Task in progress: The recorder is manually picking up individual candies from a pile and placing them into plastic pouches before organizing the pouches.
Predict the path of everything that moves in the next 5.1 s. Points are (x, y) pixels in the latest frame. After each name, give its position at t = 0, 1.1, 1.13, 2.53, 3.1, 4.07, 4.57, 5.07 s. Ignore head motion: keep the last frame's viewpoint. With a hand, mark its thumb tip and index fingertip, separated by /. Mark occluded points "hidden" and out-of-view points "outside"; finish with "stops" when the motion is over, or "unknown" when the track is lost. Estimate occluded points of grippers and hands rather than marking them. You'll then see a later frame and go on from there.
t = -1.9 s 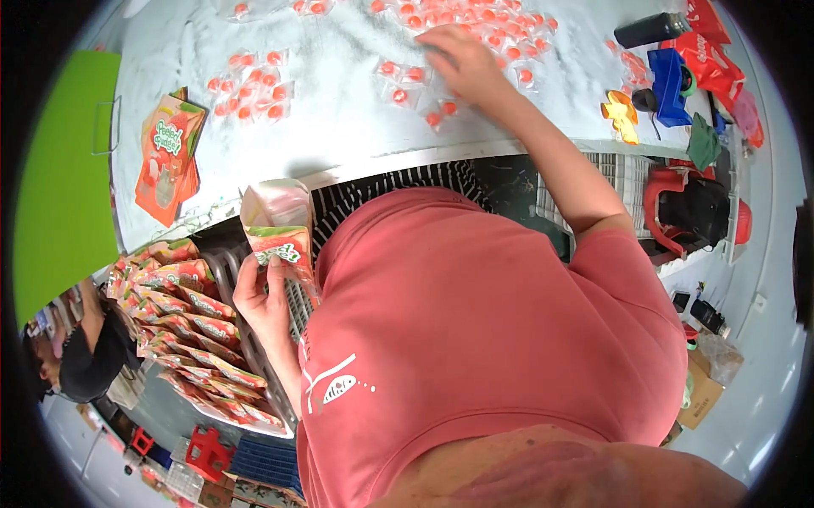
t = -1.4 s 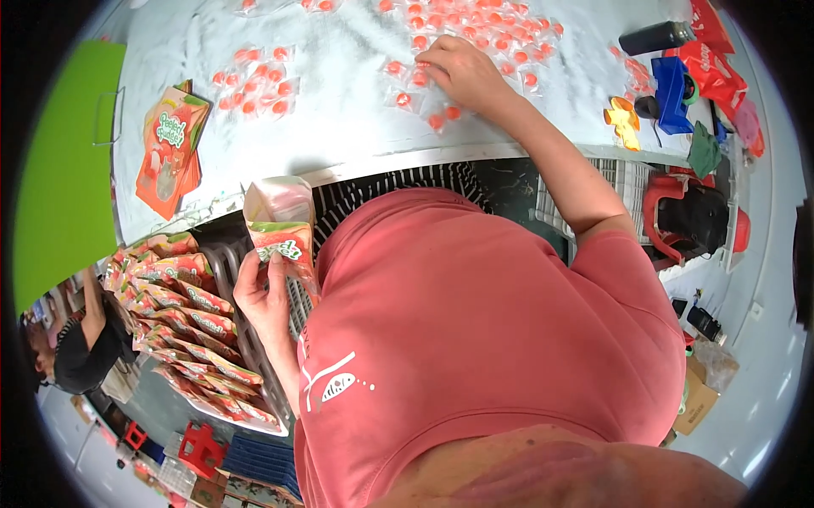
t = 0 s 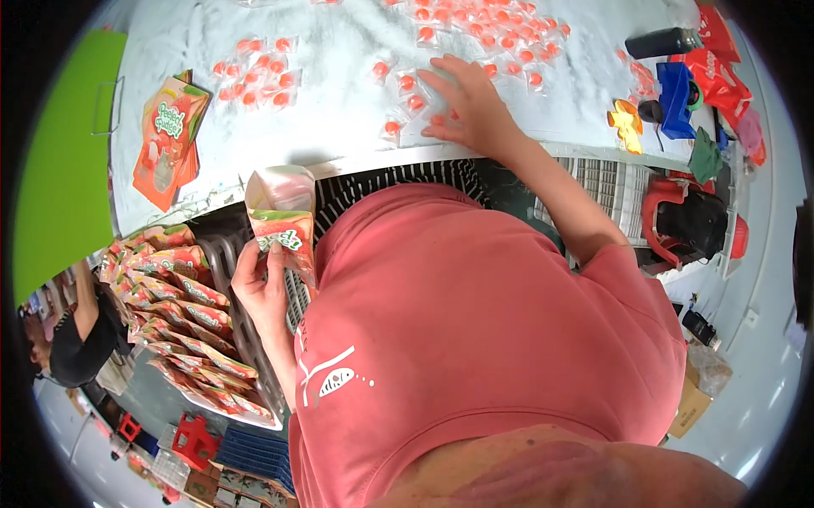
red Peeled Fudge pouch: (284, 224) (291, 221) (291, 221) (315, 214) (315, 214) (316, 214) stops
left hand: (275, 246)/(273, 239) (283, 244)/(280, 234) (282, 244)/(279, 235) (300, 234)/(296, 225) (301, 234)/(297, 222) (298, 232)/(296, 221) (301, 230)/(299, 220) (305, 229)/(301, 217)
right hand: (431, 112)/(425, 74) (376, 112)/(362, 84) (376, 111)/(362, 83) (380, 103)/(369, 82) (381, 99)/(370, 81) unknown

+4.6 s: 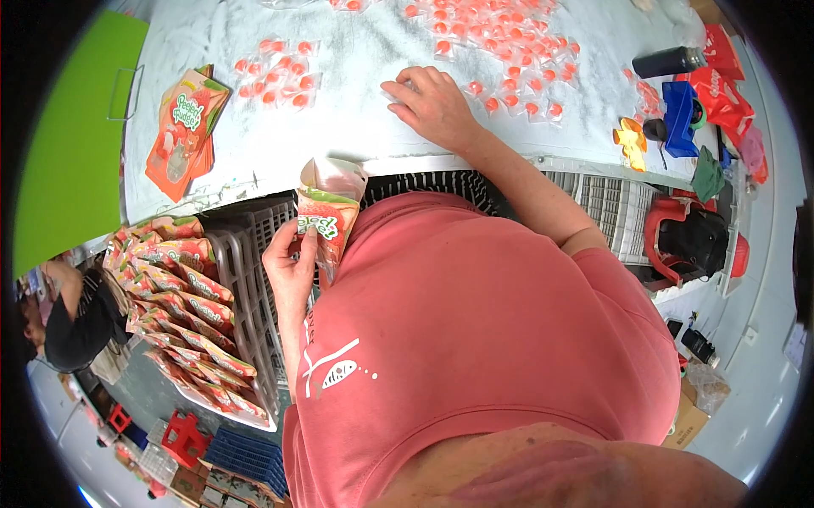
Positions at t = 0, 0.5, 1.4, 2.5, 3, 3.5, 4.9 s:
red Peeled Fudge pouch: (329, 213) (332, 212) (339, 212) (341, 210) stops
left hand: (311, 230)/(310, 220) (314, 229)/(311, 218) (322, 226)/(318, 214) (323, 226)/(320, 214) (325, 223)/(322, 211) stops

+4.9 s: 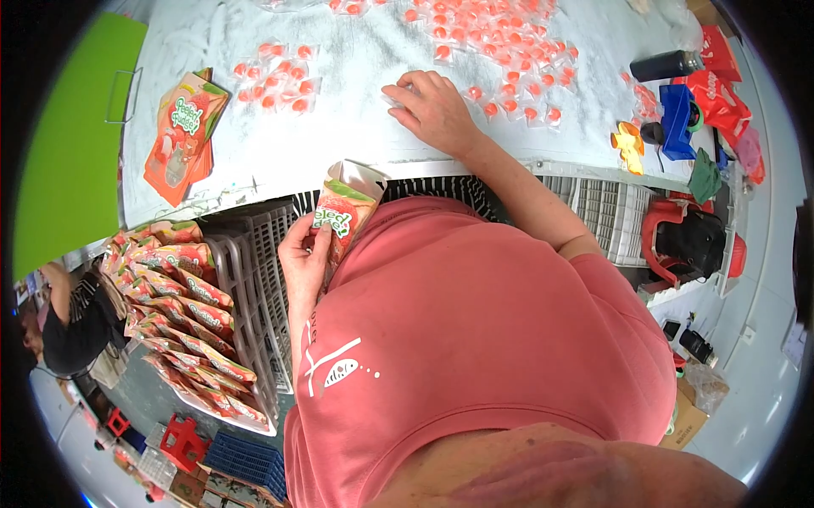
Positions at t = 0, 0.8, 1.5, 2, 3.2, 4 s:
red Peeled Fudge pouch: (345, 212) (344, 212) (342, 219) (341, 224) stops
handful of wrapped red candies: hidden (400, 112) (400, 112) (400, 112) (400, 112) (370, 124)
left hand: (327, 226)/(324, 215) (325, 227)/(322, 215) (324, 231)/(321, 219) (315, 233)/(312, 217) stops

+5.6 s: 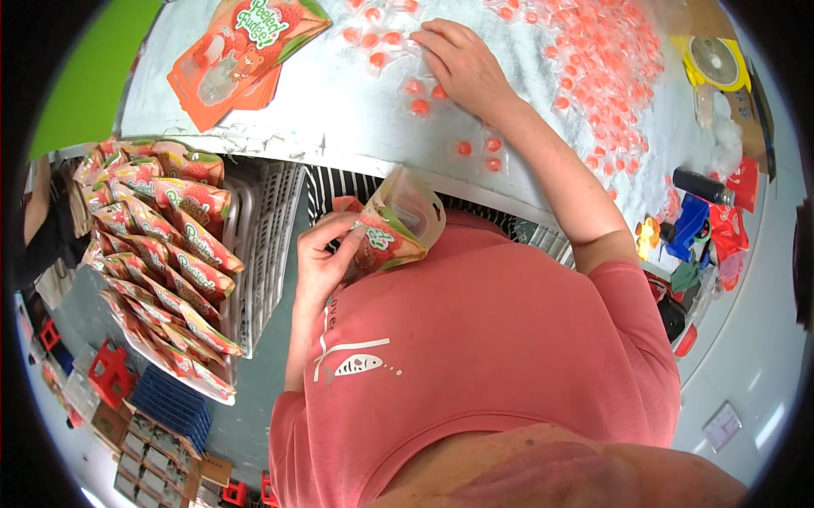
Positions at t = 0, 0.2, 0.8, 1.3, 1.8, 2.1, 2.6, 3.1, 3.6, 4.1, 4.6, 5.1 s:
red Peeled Fudge pouch: (392, 226) (391, 226) (389, 225) (377, 223) (364, 222) (341, 204) (317, 190) (303, 152) (347, 102) (326, 100) (273, 152) (298, 144)
handful of wrapped red candies: (426, 89) (426, 89) (413, 81) (404, 65) (425, 84) (425, 84) (396, 76) (382, 61) (380, 17) (347, 69) (283, 126) (310, 110)
small bunch of wrapped red candies: (371, 19) (371, 19) (371, 19) (371, 19) (371, 19) (371, 19) (371, 19) (371, 19) (371, 19) (371, 19) (342, 65) (378, 17)
right hand: (428, 53)/(416, 35) (427, 55)/(414, 38) (385, 72)/(378, 49) (385, 81)/(374, 60) (452, 103)/(458, 54) (439, 153)/(458, 86) (379, 112)/(371, 48) (381, 65)/(373, 58) outside outside (330, 103)/(309, 50) (358, 16)/(354, 14)

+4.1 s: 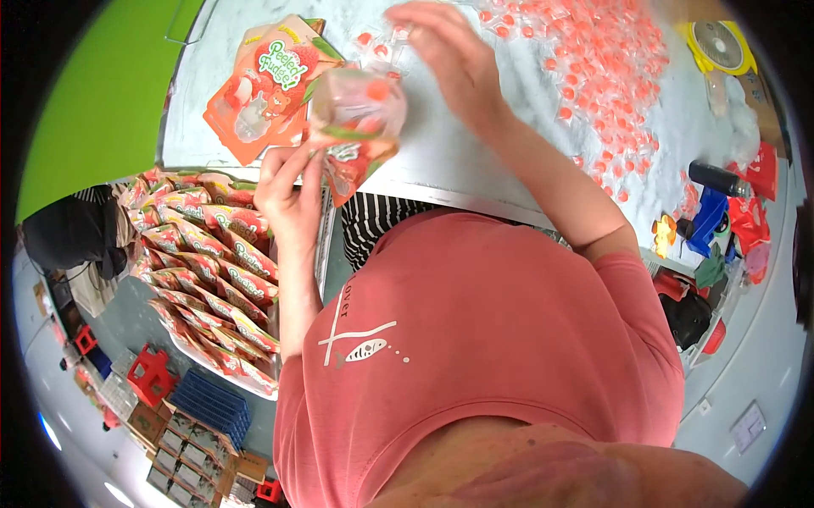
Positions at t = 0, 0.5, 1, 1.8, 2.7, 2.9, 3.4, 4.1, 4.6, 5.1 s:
red Peeled Fudge pouch: (354, 132) (312, 177) (332, 171) (381, 99) (443, 143) (424, 143) (445, 161) (469, 194) (474, 209) (473, 195)
handful of wrapped red candies: (369, 104) (319, 155) (341, 142) hidden hidden hidden hidden hidden hidden hidden
small bunch of wrapped red candies: (379, 46) (365, 90) (392, 44) (403, 53) hidden hidden hidden hidden hidden hidden
left hand: (319, 156)/(316, 141) (292, 205)/(284, 196) (306, 195)/(299, 182) (345, 116)/(342, 99) (373, 152)/(376, 143) (350, 147)/(352, 138) (371, 160)/(372, 148) (421, 193)/(432, 177) (437, 207)/(449, 189) (437, 200)/(445, 187)
right hand: (420, 36)/(395, 16) (358, 128)/(334, 82) (374, 50)/(370, 47) (406, 46)/(394, 27) (488, 163)/(474, 133) (492, 189)/(479, 169) (488, 211)/(480, 194) (502, 230)/(492, 215) (508, 228)/(493, 211) (527, 211)/(525, 201)

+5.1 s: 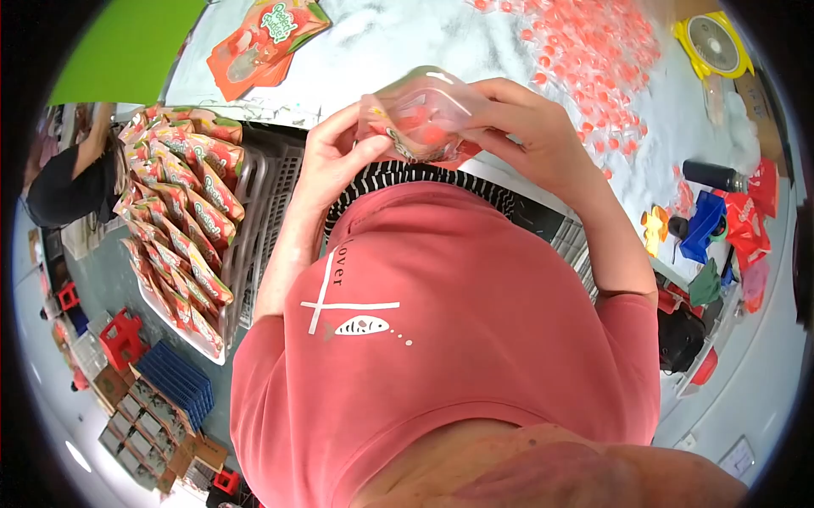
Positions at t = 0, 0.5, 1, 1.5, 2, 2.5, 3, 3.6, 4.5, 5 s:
red Peeled Fudge pouch: (417, 121) (420, 142) (421, 158) (428, 133) (414, 121) (343, 142) (279, 192) (182, 346) (164, 289) (162, 280)
left hand: (382, 126)/(393, 118) (380, 116)/(385, 104) (401, 122)/(407, 124) (381, 130)/(386, 111) (348, 150)/(355, 143) (297, 137)/(294, 113) (231, 210)/(239, 197) (151, 337)/(154, 332) (176, 303)/(178, 299) (170, 297)/(169, 293)
right hand: (477, 140)/(471, 123) (462, 117)/(460, 106) (438, 126)/(449, 115) (451, 115)/(461, 109) (449, 93)/(445, 96) (342, 118)/(345, 115) (322, 164)/(318, 160) (326, 162)/(323, 163) (351, 173)/(347, 175) (341, 29)/(342, 22)

